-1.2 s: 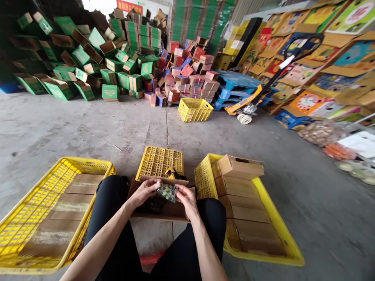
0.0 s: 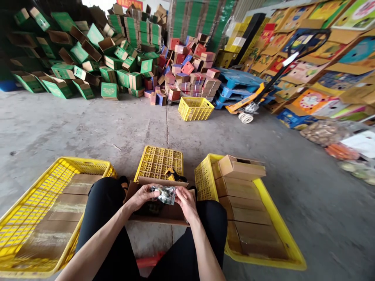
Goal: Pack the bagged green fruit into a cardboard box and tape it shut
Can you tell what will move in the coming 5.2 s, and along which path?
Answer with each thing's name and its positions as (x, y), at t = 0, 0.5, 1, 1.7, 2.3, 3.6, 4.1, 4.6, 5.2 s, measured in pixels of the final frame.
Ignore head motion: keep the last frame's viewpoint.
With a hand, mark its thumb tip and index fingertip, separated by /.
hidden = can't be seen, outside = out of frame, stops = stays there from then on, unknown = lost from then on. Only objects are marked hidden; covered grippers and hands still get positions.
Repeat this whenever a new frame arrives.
left hand: (160, 193)/(162, 188) (159, 197)/(163, 184) (159, 192)/(162, 187) (159, 196)/(161, 188) (158, 199)/(162, 187) (162, 194)/(163, 196) (158, 190)/(158, 187) stops
right hand: (176, 189)/(174, 189) (173, 193)/(173, 194) (174, 192)/(171, 191) (170, 197)/(170, 191) (170, 197)/(170, 190) (172, 194)/(170, 188) (175, 192)/(175, 193) (172, 194)/(170, 191) (170, 197)/(168, 196)

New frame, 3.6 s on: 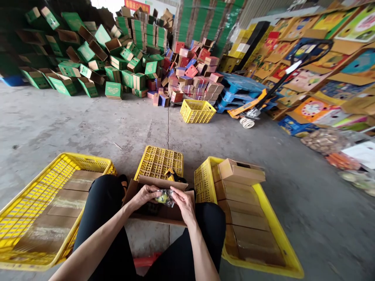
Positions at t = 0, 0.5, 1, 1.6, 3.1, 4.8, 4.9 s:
left hand: (162, 193)/(162, 195) (158, 189)/(158, 186) (158, 187)/(155, 188) (158, 187)/(158, 187) (160, 199)/(162, 193) (166, 209)/(170, 206) (162, 206)/(166, 202)
right hand: (171, 193)/(169, 188) (174, 192)/(174, 193) (172, 193)/(170, 191) (170, 197)/(168, 196) (173, 194)/(173, 187) (183, 199)/(177, 189) (183, 197)/(177, 188)

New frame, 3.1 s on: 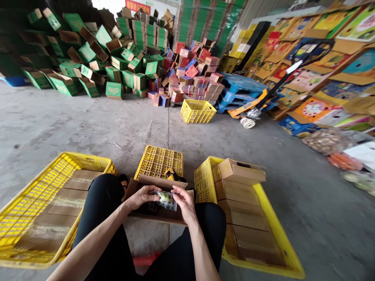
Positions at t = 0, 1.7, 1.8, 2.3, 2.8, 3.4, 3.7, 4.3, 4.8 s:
left hand: (160, 198)/(162, 192) (166, 208)/(170, 206) (162, 205)/(166, 201) (162, 194)/(162, 194) (168, 201)/(165, 194) (159, 211)/(160, 205) unknown
right hand: (173, 193)/(173, 186) (183, 198)/(177, 188) (183, 197)/(177, 187) (176, 198)/(173, 190) (171, 207)/(168, 207) (172, 205)/(168, 205) (174, 202)/(169, 198) (175, 200)/(169, 194) (162, 215)/(162, 210)

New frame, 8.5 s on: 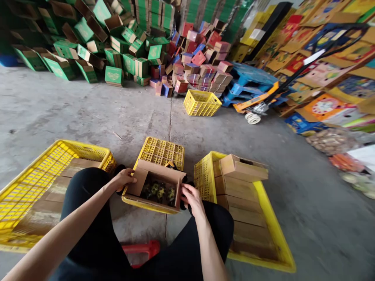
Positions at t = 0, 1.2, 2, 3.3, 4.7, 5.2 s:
right hand: (182, 186)/(179, 184) (177, 192)/(177, 190) (184, 179)/(182, 181) (177, 188)/(179, 183) (174, 187)/(175, 187) (170, 187)/(177, 183)

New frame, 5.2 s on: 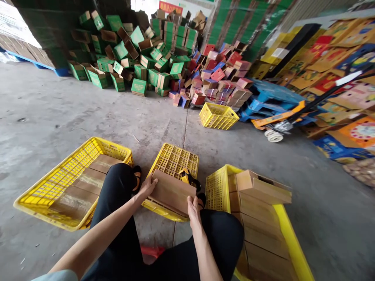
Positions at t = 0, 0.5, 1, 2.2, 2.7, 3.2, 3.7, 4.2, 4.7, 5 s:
brown cardboard box: (171, 194) (170, 194) (170, 193) (167, 190) (173, 193) (171, 193) (171, 194) (167, 192) (163, 191) (163, 191)
yellow and black tape dispenser: (188, 178) (188, 178) (188, 178) (188, 178) (187, 176) (186, 174) (172, 179) (170, 180) stops
left hand: (157, 179)/(156, 176) (157, 179)/(155, 178) (157, 179)/(156, 176) (159, 176)/(156, 173) (158, 177)/(155, 176) (158, 177)/(155, 175) (157, 177)/(155, 173) (152, 169)/(150, 167) (160, 171)/(160, 176) (162, 174)/(159, 176)
right hand: (185, 194)/(191, 192) (190, 195)/(191, 191) (188, 193)/(192, 190) (175, 209)/(174, 181) (190, 180)/(190, 182) (185, 174)/(189, 175) (175, 174)/(176, 182) (171, 176)/(174, 182) stops

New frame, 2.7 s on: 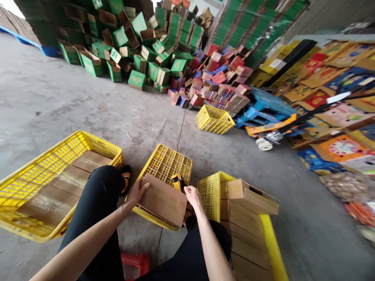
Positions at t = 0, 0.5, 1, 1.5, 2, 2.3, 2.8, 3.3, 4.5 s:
brown cardboard box: (162, 201) (161, 201) (160, 202) (156, 201) (151, 201) stops
yellow and black tape dispenser: (179, 183) (179, 181) (166, 189) (165, 190) (166, 190) (165, 190) (161, 190) (160, 189) (156, 188)
left hand: (148, 183)/(145, 180) (148, 182)/(145, 179) (147, 182)/(145, 177) (142, 174)/(140, 171) (150, 178)/(150, 183) (152, 181)/(149, 182) (149, 180)/(146, 180) (147, 179)/(144, 179) (127, 170)/(128, 169)
right hand: (182, 187)/(182, 189) (177, 180)/(181, 181) (167, 183)/(167, 191) (162, 186)/(165, 190) (163, 187)/(165, 192) (161, 188)/(162, 190) (156, 188)/(162, 193) (154, 188)/(161, 193) (148, 187)/(157, 190)

